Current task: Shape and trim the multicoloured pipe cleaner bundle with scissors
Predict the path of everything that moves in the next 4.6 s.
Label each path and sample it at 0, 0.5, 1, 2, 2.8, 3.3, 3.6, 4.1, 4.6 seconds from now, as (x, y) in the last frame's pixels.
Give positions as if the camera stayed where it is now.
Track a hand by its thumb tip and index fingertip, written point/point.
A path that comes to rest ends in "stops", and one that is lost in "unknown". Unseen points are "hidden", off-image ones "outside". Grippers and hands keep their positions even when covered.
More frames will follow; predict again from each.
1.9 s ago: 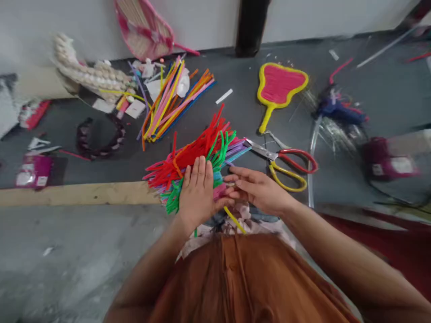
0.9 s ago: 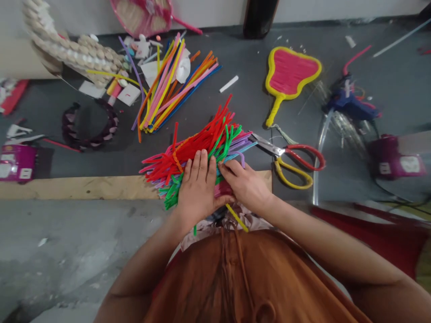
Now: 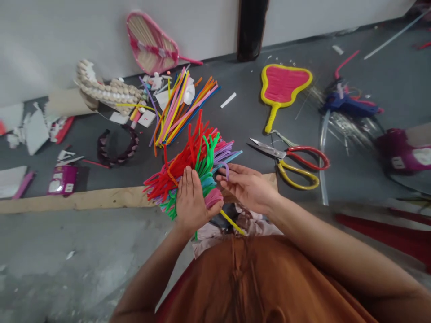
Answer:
multicoloured pipe cleaner bundle with yellow stem: (194, 172) (195, 175) (206, 172) (205, 175) (205, 170) stops
left hand: (222, 199)/(195, 169) (227, 200)/(210, 170) (244, 199)/(227, 169) (249, 196)/(218, 160) (240, 193)/(214, 162) (242, 194)/(215, 162) (242, 195)/(217, 163) (240, 195)/(222, 163) (239, 193)/(213, 161)
right hand: (224, 173)/(222, 167) (221, 167)/(222, 176) (233, 166)/(230, 170) (227, 185)/(217, 176) (227, 171)/(225, 162) (222, 161)/(226, 160) (229, 161)/(232, 164) (241, 156)/(230, 153) (233, 164)/(224, 159)

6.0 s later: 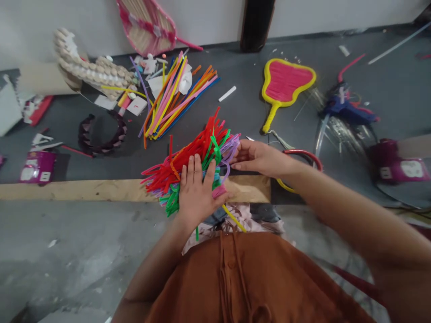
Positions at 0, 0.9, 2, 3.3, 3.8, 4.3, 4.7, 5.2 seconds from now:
multicoloured pipe cleaner bundle with yellow stem: (197, 166) (197, 168) (193, 177) (197, 166) (196, 170) (177, 169) (180, 152) (214, 163)
left hand: (231, 192)/(212, 160) (232, 192)/(218, 161) (208, 190)/(172, 154) (217, 204)/(199, 170) (211, 200)/(204, 168) (128, 153)/(158, 153) (150, 174)/(165, 150) (201, 197)/(213, 173)
right hand: (230, 168)/(229, 159) (224, 162)/(227, 160) (213, 178)/(210, 175) (204, 202)/(198, 173) (277, 189)/(255, 186) (225, 183)/(211, 178) (225, 166)/(212, 152) (221, 166)/(213, 164)

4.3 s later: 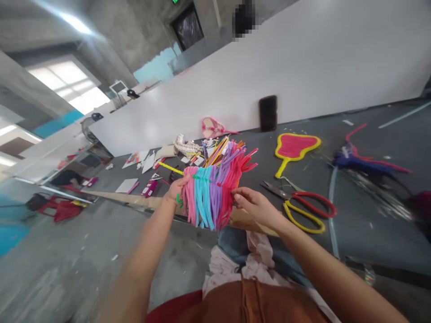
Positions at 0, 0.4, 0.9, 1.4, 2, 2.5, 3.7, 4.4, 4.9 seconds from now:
multicoloured pipe cleaner bundle with yellow stem: (211, 186) (215, 178) (237, 192) (235, 196) (237, 194) (237, 196) (232, 201) (233, 196) (236, 195)
left hand: (195, 175)/(205, 179) (200, 186)/(209, 177) (226, 217)/(237, 200) (217, 206)/(230, 186) (252, 214)/(241, 190) (255, 218)/(247, 192) (266, 227)/(251, 193) (263, 226)/(248, 196) (245, 207)/(243, 188)
right hand: (234, 195)/(229, 195) (236, 188)/(232, 181) (239, 193)/(236, 192) (255, 211)/(255, 200) (258, 209)/(256, 201) (254, 202)/(255, 203) unknown

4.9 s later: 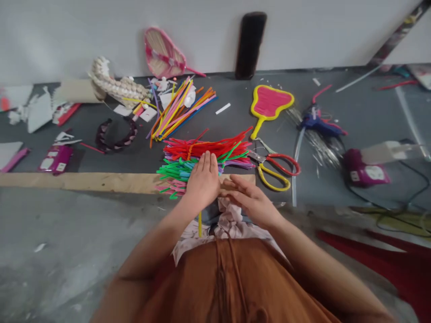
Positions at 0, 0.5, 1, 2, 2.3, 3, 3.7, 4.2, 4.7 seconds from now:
multicoloured pipe cleaner bundle with yellow stem: (205, 164) (193, 151) (162, 131) (199, 129) (196, 130) (199, 131) (199, 126) (205, 123) (202, 126)
left hand: (216, 176)/(213, 155) (198, 166)/(194, 141) (152, 125)/(149, 119) (195, 136)/(193, 132) (185, 130)/(190, 130) (179, 128)/(184, 130) (162, 126)/(173, 133) (181, 133)/(178, 134) (180, 133)/(177, 137)
right hand: (233, 188)/(231, 176) (212, 164)/(196, 146) (237, 144)/(239, 149) (214, 141)/(211, 134) (211, 143)/(208, 138) (215, 144)/(214, 137) (215, 142)/(217, 133) (217, 139)/(218, 133) (212, 143)/(214, 136)

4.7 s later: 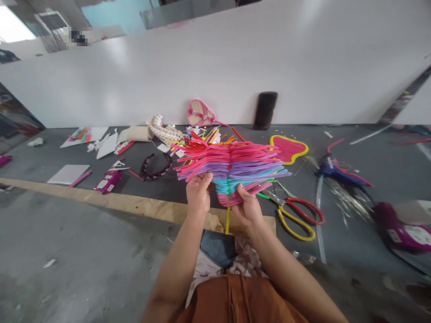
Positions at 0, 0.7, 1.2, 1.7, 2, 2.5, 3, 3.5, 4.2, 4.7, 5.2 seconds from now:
multicoloured pipe cleaner bundle with yellow stem: (230, 168) (231, 167) (230, 166) (225, 164) (224, 166) (207, 160) (212, 164) (218, 180) (225, 241) (233, 236) (256, 205)
left hand: (214, 173)/(210, 174) (217, 170)/(216, 173) (227, 178)/(223, 185) (226, 182)/(221, 185) (217, 178)/(214, 184) (224, 182)/(222, 174) (226, 187)/(221, 184) (230, 197)/(228, 190) (233, 235)/(236, 231) (246, 218)/(248, 207) (237, 206)/(240, 199)
right hand: (237, 182)/(239, 176) (239, 179)/(240, 174) (238, 179)/(237, 174) (235, 175)/(233, 172) (232, 179)/(233, 179) (233, 180)/(228, 179) (221, 175)/(215, 163) (228, 153)/(233, 154) (240, 210)/(241, 206) (241, 210)/(237, 204) (266, 172)/(263, 167)

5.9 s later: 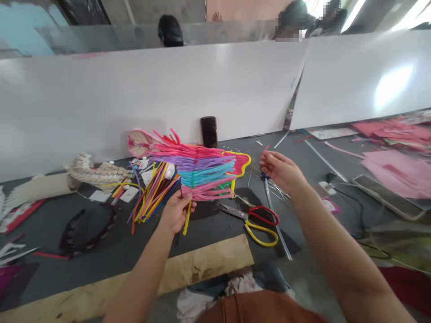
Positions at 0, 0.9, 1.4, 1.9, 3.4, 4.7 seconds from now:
multicoloured pipe cleaner bundle with yellow stem: (195, 170) (181, 174) (185, 178) (163, 187) (204, 261) (211, 247)
scissors with red and yellow handles: (252, 221) (350, 195) (353, 203) (357, 213) hidden hidden
left hand: (195, 195)/(189, 196) (195, 190)/(191, 191) (194, 196)/(188, 192) (187, 204)/(178, 199) (204, 243)/(194, 244) (228, 282)/(229, 255)
right hand: (265, 156)/(263, 156) (345, 213)/(354, 194) unknown

